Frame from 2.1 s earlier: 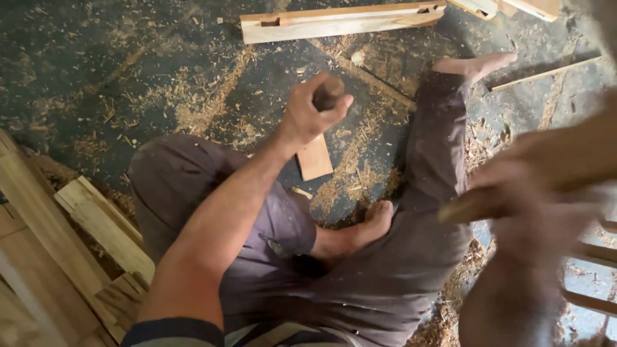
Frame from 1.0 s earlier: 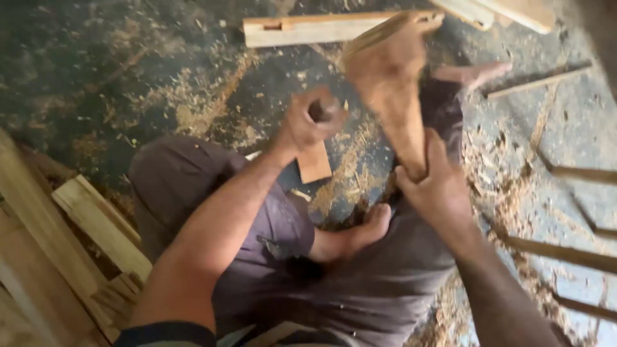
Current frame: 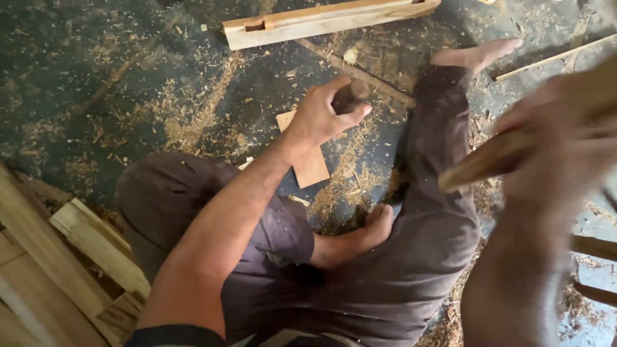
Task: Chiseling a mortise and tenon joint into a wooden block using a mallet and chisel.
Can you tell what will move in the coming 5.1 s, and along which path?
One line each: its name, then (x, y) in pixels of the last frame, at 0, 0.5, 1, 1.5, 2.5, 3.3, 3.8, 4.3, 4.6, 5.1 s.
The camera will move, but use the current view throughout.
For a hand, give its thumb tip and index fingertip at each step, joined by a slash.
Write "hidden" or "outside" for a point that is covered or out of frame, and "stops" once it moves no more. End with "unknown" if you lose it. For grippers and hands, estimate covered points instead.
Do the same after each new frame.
wooden mallet: (574, 111) (499, 77) (365, 93) (428, 81) (438, 76) (406, 118) (435, 134) (431, 95) (450, 95) (381, 102)
wooden-handled chisel: (346, 99) (344, 98) (305, 99) (301, 98) (287, 94) (288, 81) (350, 75) (360, 77) (356, 85) (357, 99)
left hand: (368, 113)/(360, 94) (362, 110)/(354, 95) (329, 102)/(324, 92) (327, 99)/(311, 98) (313, 97)/(290, 105) (316, 78)/(304, 84) (366, 88)/(356, 64) (370, 93)/(362, 70) (371, 96)/(359, 76) (370, 105)/(364, 84)
right hand: (514, 103)/(504, 115) (445, 143)/(452, 127) (384, 169)/(409, 116) (395, 168)/(426, 123) (392, 160)/(410, 137) (386, 185)/(411, 145) (404, 180)/(416, 165) (425, 129)/(453, 114) (422, 129)/(454, 99) (406, 153)/(424, 125)

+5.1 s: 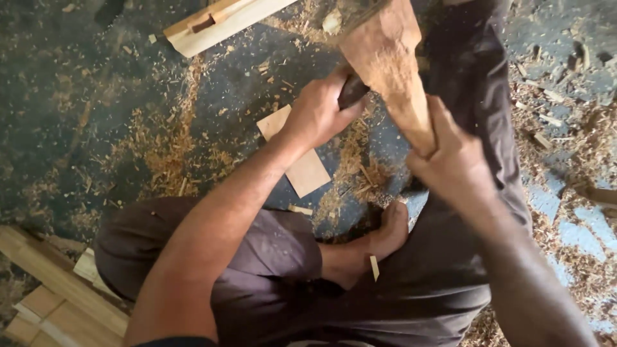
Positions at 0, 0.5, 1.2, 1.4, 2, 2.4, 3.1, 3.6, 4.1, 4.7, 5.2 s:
wooden mallet: (395, 77) (449, 67) (425, 81) (413, 78) (338, 90) (399, 153) stops
wooden-handled chisel: (350, 93) (350, 92) (252, 77) (236, 113) (224, 108) (274, 139) (319, 138) stops
pale wooden rail with tenons: hidden hidden (250, 176) (250, 176) (250, 176) (250, 176) (250, 155) (255, 129) (247, 142) (265, 170) (260, 162)
small flat wooden board: (299, 157) (299, 157) (299, 157) (299, 157) (299, 157) (299, 157) (299, 157) (299, 155) (306, 159) (296, 142) (296, 142)
left hand: (366, 97)/(355, 74) (364, 101)/(352, 75) (284, 69)/(267, 70) (257, 90)/(245, 96) (249, 95)/(235, 92) (263, 108)/(268, 110) (271, 157)/(249, 147) (260, 129)/(246, 104) (230, 126)/(167, 90) (283, 186)/(278, 147) (272, 177)/(276, 141)
right hand: (423, 145)/(443, 106) (415, 144)/(455, 91) (403, 172)/(437, 112) (388, 171)/(417, 112) (366, 171)/(382, 116) (312, 200)/(327, 141) (287, 192)/(279, 168) (301, 182)/(302, 164) (310, 192)/(299, 184) (320, 161)/(313, 170) (327, 150)/(314, 157)

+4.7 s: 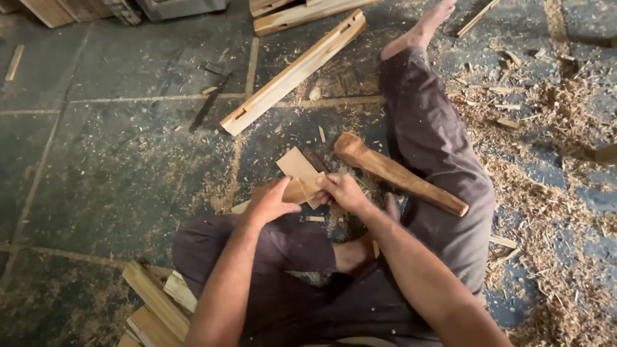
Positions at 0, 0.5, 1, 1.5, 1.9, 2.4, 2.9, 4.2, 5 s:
pale wooden rail with tenons: (280, 195) (276, 190) (263, 191) (196, 181) (198, 171) stops
pale wooden rail with tenons: (181, 292) (181, 292) (181, 292) (181, 292) (181, 292) (181, 292) (181, 292) (179, 189) (277, 198)
left hand: (298, 209)/(290, 179) (289, 204)/(286, 174) (279, 191)/(273, 177) (202, 178)/(200, 171) (197, 172)/(195, 158) (181, 209)/(173, 206) (161, 275)/(148, 297) (197, 167)/(193, 146) (291, 185)/(290, 182)
right hand: (318, 180)/(317, 191) (326, 174)/(320, 183) (329, 178)/(323, 185) (336, 181)/(334, 183) (325, 183)/(323, 181) (330, 177)/(329, 178) (327, 179)/(326, 179) (316, 206)/(323, 179) (321, 206)/(330, 177)

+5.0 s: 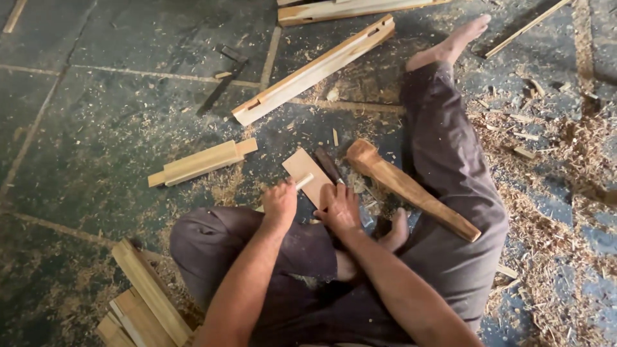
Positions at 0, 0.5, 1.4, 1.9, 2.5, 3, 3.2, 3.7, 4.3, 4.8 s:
wooden mallet: (403, 185) (403, 185) (403, 185) (398, 177) (397, 114) (317, 138) (331, 134) (396, 92) (399, 110) (365, 134)
wooden-handled chisel: (335, 174) (337, 181) (264, 145) (263, 145) (284, 152) (289, 166) (291, 158) (311, 135) (312, 141) (283, 146)
pale wooden rail with tenons: (274, 199) (273, 195) (238, 203) stops
small flat wooden board: (310, 176) (298, 188) stops
left hand: (289, 187)/(289, 184) (291, 186)/(289, 187) (251, 120)/(257, 116) (279, 142)/(271, 144) (300, 150)/(288, 155) (309, 164)/(304, 147) (308, 162)/(298, 148) (326, 143)/(319, 137) (325, 147)/(319, 141) (303, 145)/(292, 148)
right hand: (316, 214)/(330, 186) (343, 207)/(353, 188) (322, 208)/(324, 204) (388, 200)/(402, 168) (371, 179)/(391, 144) (352, 168)/(353, 139) (341, 188)/(346, 135) (335, 147)/(350, 123) (358, 155)/(371, 162) (351, 193)/(376, 141)

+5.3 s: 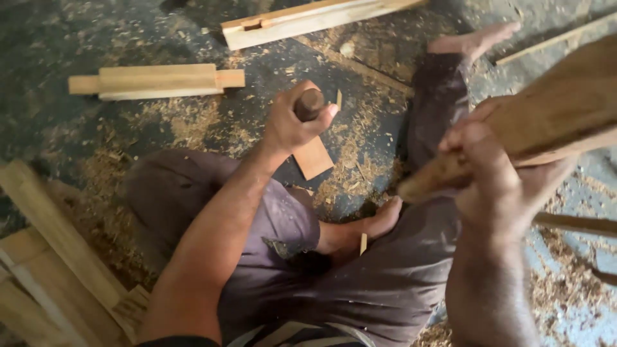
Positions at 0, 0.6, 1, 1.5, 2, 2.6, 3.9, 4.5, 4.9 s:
wooden mallet: (545, 120) (543, 110) (384, 100) (542, 109) (375, 83) (430, 99) (445, 87) (397, 92) (430, 106)
wooden-handled chisel: (308, 107) (306, 113) (299, 114) (296, 94) (318, 93) (329, 71) (369, 85) (361, 91) (284, 103)
left hand: (333, 108)/(316, 109) (328, 115)/(312, 115) (323, 117)/(309, 113) (325, 88)/(311, 92) (339, 98)/(329, 91) (352, 75)/(339, 62) (378, 101)/(369, 81) (372, 103)/(366, 87) (308, 95)/(298, 96)
right hand: (457, 132)/(464, 121) (440, 106)/(468, 76) (378, 165)/(414, 112) (474, 135)/(486, 123) (381, 151)/(411, 101) (396, 158)/(415, 134) (419, 124)/(452, 88) (398, 147)/(430, 105) (412, 159)/(435, 126)

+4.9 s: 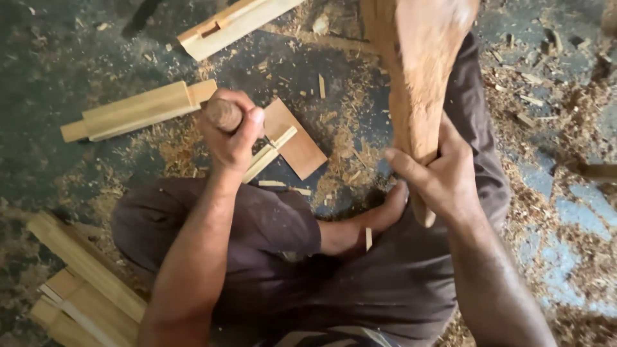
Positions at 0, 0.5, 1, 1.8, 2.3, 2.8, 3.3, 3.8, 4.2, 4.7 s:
wooden mallet: (420, 77) (323, 106) (408, 169) (408, 169) (408, 169) (408, 169) (408, 169) (408, 169) (408, 169) (390, 158)
wooden-handled chisel: (237, 121) (245, 132) (280, 152) (331, 147) (337, 147) (339, 147) (340, 145) (337, 146) (337, 140) (226, 127)
pale wooden rail with tenons: (258, 164) (258, 164) (258, 164) (269, 157) (264, 162) (268, 162) (269, 159) (272, 167) (263, 173) (240, 187)
left hand: (260, 107)/(252, 109) (272, 115)/(265, 117) (279, 129)/(281, 129) (288, 168)/(266, 137) (280, 169)/(270, 151) (285, 166)/(273, 152) (276, 154)/(273, 147) (282, 165)/(275, 155) (309, 141)/(282, 121) (253, 112)/(241, 115)
right hand: (391, 152)/(417, 107) (362, 169)/(371, 112) (317, 202)/(328, 158) (335, 177)/(335, 183) (340, 177)/(341, 180) (342, 175)/(344, 179) (344, 172)/(346, 171) (341, 169)/(344, 157) (341, 171)/(342, 157) (370, 175)/(373, 153)

